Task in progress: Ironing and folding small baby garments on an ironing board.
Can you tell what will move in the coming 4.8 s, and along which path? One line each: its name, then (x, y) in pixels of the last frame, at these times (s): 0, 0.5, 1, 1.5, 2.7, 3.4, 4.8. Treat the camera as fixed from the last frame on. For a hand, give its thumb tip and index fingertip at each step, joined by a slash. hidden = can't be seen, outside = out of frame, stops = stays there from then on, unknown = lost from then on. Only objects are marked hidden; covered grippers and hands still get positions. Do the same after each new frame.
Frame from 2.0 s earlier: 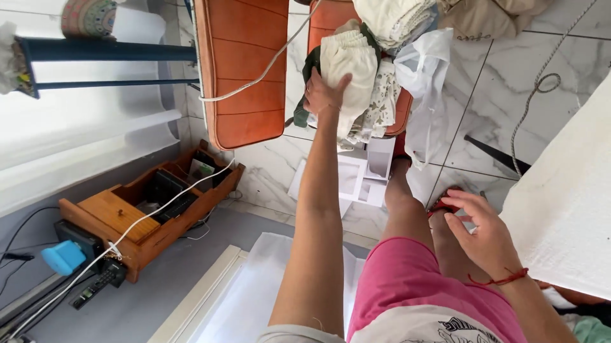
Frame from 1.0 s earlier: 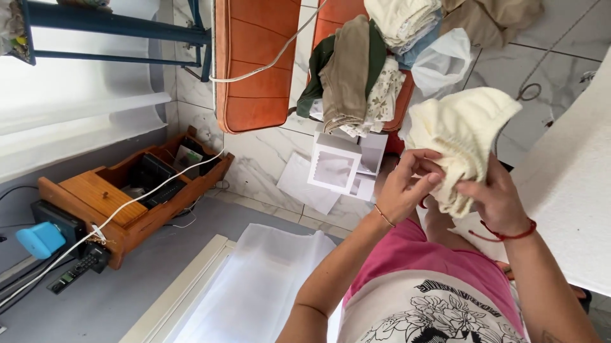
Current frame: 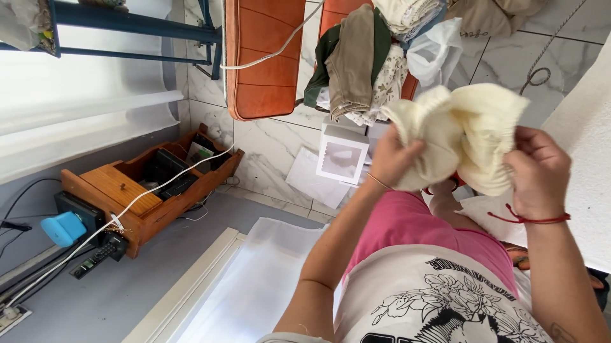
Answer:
cream baby pants: (456, 138) (523, 165) outside outside outside outside outside
left hand: (419, 143)/(412, 125) (504, 190)/(533, 101) outside (576, 164)/(597, 163) (585, 172)/(567, 181) (581, 165)/(544, 162) outside
right hand: (503, 157)/(508, 131) (551, 211)/(540, 167) outside outside outside outside outside

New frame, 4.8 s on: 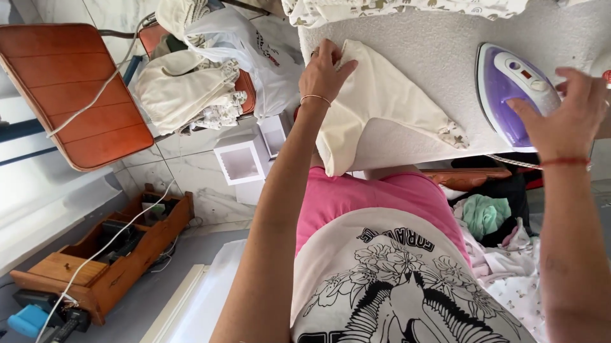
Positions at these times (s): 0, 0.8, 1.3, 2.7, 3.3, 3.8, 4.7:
cream baby pants: (374, 100) (337, 109) (330, 105) (399, 152) (376, 112) (401, 144) (448, 113)
purple and white iron: (517, 95) (380, 90) (385, 102) (520, 87) stops
left hand: (354, 62)/(336, 60) (329, 73)/(313, 71) (291, 118)/(292, 125) (370, 158)/(361, 147) (365, 163)/(359, 120) (366, 133)/(337, 117) (381, 176)/(374, 125)
right hand: (507, 101)/(550, 76) (369, 87)/(372, 64) (374, 111)/(371, 87) (440, 130)/(425, 49) (372, 175)/(409, 131) (404, 119)/(416, 105) (472, 98)/(518, 62)

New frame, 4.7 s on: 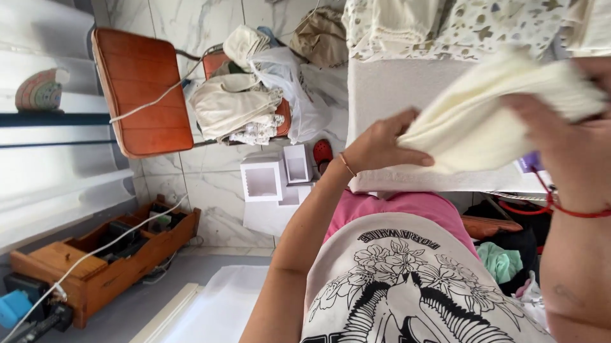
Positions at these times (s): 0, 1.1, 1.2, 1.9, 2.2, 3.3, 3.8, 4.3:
cream baby pants: (487, 114) (409, 164) (408, 161) (425, 150) (431, 156) outside (398, 4) hidden
left hand: (428, 162)/(423, 125) (339, 146)/(340, 155) (340, 147)/(341, 153) (411, 168)/(400, 154) (422, 168)/(432, 164) (403, 157)/(402, 131) (308, 149)/(309, 139) (207, 122)/(202, 129)
right hand: (506, 103)/(540, 80) (453, 149)/(455, 153) (457, 148)/(460, 151) (454, 155)/(430, 141) (451, 157)/(460, 148) outside (420, 27)/(421, 15) (347, 119)/(347, 108)

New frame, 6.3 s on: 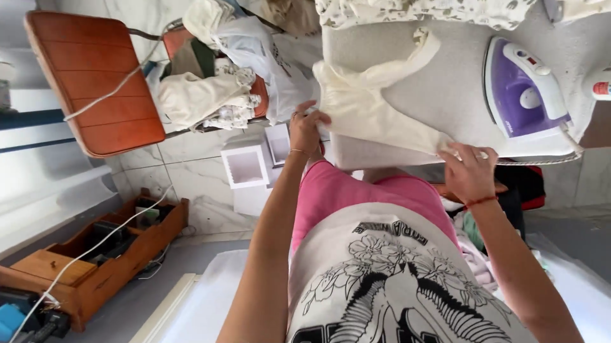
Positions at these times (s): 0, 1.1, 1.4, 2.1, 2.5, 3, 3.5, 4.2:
cream baby pants: (368, 105) (360, 85) (369, 98) (376, 148) (379, 92) (365, 99) (349, 101) (377, 94)
purple and white iron: (525, 91) (378, 117) (479, 132) (500, 87) (500, 87) (446, 120) (402, 98) (480, 80)
left hand: (310, 130)/(326, 124) (314, 103)/(314, 103) (320, 71)/(319, 77) (298, 144)/(295, 148) (360, 42)/(352, 47) (355, 46)/(346, 49) (324, 88)/(310, 89) (352, 96)/(343, 91)
right hand: (458, 160)/(441, 161) (373, 132)/(370, 105) (476, 133)/(486, 108) (436, 137)/(432, 136) (487, 126)/(487, 117) (442, 124)/(444, 101) (396, 105)/(393, 81) (467, 77)/(491, 44)

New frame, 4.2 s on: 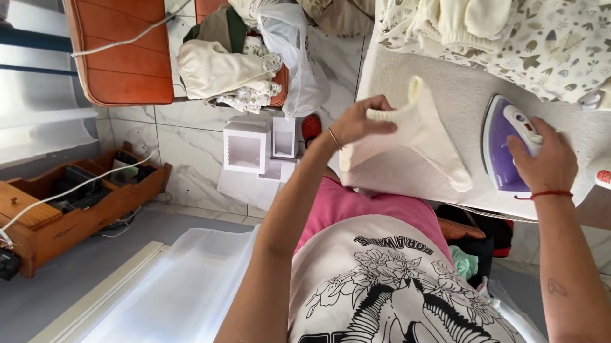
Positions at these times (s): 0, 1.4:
cream baby pants: (412, 129) (499, 92)
purple and white iron: (514, 145) (529, 196)
left hand: (396, 128)/(389, 121) (394, 159)/(393, 138)
right hand: (504, 140)/(533, 115) outside/(606, 88)

